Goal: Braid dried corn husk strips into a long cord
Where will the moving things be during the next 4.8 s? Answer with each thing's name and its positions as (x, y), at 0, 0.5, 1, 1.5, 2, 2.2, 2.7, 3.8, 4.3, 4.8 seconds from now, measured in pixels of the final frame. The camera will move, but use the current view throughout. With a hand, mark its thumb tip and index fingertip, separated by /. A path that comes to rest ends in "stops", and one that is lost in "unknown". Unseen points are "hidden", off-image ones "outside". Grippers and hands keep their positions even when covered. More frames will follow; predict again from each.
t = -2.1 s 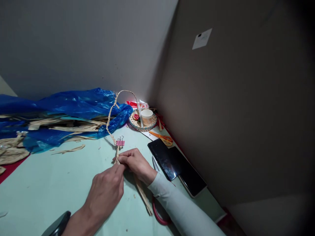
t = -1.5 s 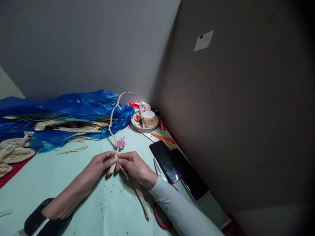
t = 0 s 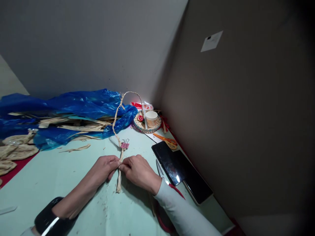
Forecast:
left hand: (123, 162)/(118, 170) (124, 161)/(121, 170) (121, 163)/(119, 168) (123, 166)/(119, 164) (117, 163)/(115, 174) (118, 168)/(118, 178) (118, 175)/(124, 180) (127, 162)/(119, 170) (126, 165)/(121, 171) (123, 165)/(122, 171)
right hand: (122, 167)/(123, 173) (118, 179)/(117, 177) (119, 159)/(120, 169) (118, 163)/(120, 172) (121, 164)/(123, 169) (122, 165)/(122, 171) (121, 166)/(120, 171) (124, 167)/(123, 167) (128, 168)/(126, 171) (129, 170)/(125, 174)

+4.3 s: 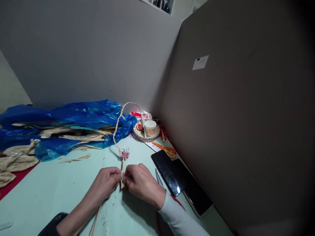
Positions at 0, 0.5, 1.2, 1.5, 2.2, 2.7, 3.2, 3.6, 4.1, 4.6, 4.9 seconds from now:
braided corn husk cord: (123, 161) (121, 162) (121, 166) (123, 163) (122, 159) (114, 129) (123, 162) stops
dried corn husk strip: hidden hidden hidden hidden (73, 122) (117, 169) (135, 170) (130, 171) (160, 153) (127, 185) (126, 186)
left hand: (126, 174)/(121, 181) (124, 175)/(122, 181) (118, 179)/(129, 174) (119, 180)/(131, 172) (120, 180)/(131, 176) (126, 174)/(126, 178) (126, 174)/(125, 177) (126, 174)/(126, 175) (125, 172)/(121, 171) (123, 173)/(121, 173) (124, 174)/(124, 173)
right hand: (128, 178)/(126, 181) (129, 180)/(125, 184) (109, 150)/(107, 152) (97, 133)/(94, 131) (81, 124)/(80, 127) (112, 171)/(118, 172) (134, 166)/(134, 173) (132, 171)/(135, 179) (147, 156)/(147, 156) (121, 207)/(125, 210) (121, 206)/(124, 214)

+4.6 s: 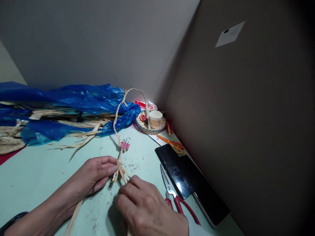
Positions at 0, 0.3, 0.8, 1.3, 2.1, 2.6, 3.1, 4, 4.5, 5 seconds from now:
dried corn husk strip: (125, 182) (124, 182) (118, 185) (109, 207) (115, 220) outside (127, 218) (156, 226) (150, 222) (152, 220)
left hand: (121, 166)/(119, 166) (123, 168)/(122, 166) (125, 170)/(121, 166) (124, 168)/(121, 165) (126, 171)/(123, 175) (125, 171)/(124, 169) (126, 173)/(122, 169) (121, 172)/(119, 179) (121, 175)/(122, 185) (124, 178)/(125, 187)
right hand: (116, 208)/(121, 212) (116, 207)/(119, 218) (109, 226)/(111, 224) (127, 173)/(122, 177) (121, 182)/(114, 191) (126, 194)/(120, 189) (114, 171)/(118, 177) (124, 170)/(124, 183) (124, 174)/(128, 185) (122, 168)/(124, 182)

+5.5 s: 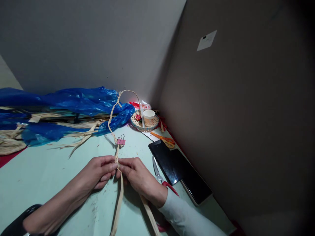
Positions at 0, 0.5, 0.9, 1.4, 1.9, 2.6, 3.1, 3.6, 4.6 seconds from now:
left hand: (125, 164)/(119, 168) (121, 166)/(115, 176) (119, 167)/(117, 176) (119, 167)/(116, 170) (117, 167)/(111, 159) (112, 166)/(104, 181) (115, 168)/(106, 182) (122, 162)/(118, 164) (118, 147)/(114, 160)
right hand: (118, 167)/(115, 177) (130, 168)/(127, 171) (116, 178)/(116, 180) (117, 166)/(120, 171) (111, 167)/(116, 180) (116, 169)/(115, 178) (117, 173)/(117, 183) (119, 173)/(127, 178) (119, 169)/(129, 174)

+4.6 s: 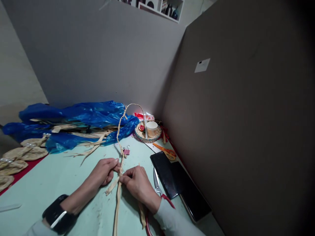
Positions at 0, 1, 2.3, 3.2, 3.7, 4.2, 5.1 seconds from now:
left hand: (122, 158)/(118, 170) (124, 177)/(118, 181) (122, 174)/(115, 177) (95, 141)/(98, 144) (99, 141)/(101, 137) (96, 142)/(101, 136) (94, 134)/(104, 132)
right hand: (122, 179)/(130, 184) (121, 174)/(123, 182) (127, 175)/(125, 177) (127, 156)/(121, 159) (107, 125)/(102, 125) (103, 124)/(103, 124) (105, 128)/(107, 130)

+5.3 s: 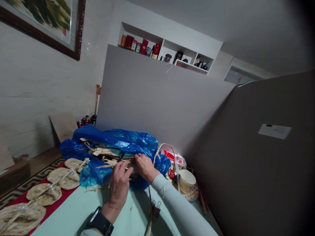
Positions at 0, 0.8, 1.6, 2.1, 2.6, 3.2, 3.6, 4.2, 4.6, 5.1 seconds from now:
dried corn husk strip: hidden hidden hidden hidden hidden (139, 164) (154, 178) (155, 200) (138, 164) hidden
left hand: (124, 171)/(133, 169) (121, 180)/(127, 171) (122, 181)/(127, 166) (123, 181)/(129, 163) (124, 180)/(133, 168) (124, 178)/(133, 164) (126, 178)/(131, 162) (130, 172)/(131, 168) (124, 173)/(131, 162) (126, 176)/(133, 164)
right hand: (135, 162)/(135, 161) (138, 155)/(138, 157) (132, 165)/(134, 160) (138, 161)/(136, 158) (143, 163)/(142, 161) (145, 161)/(143, 163) (170, 190)/(170, 198) (168, 208)/(167, 210) (145, 165)/(141, 160) (136, 157)/(134, 155)

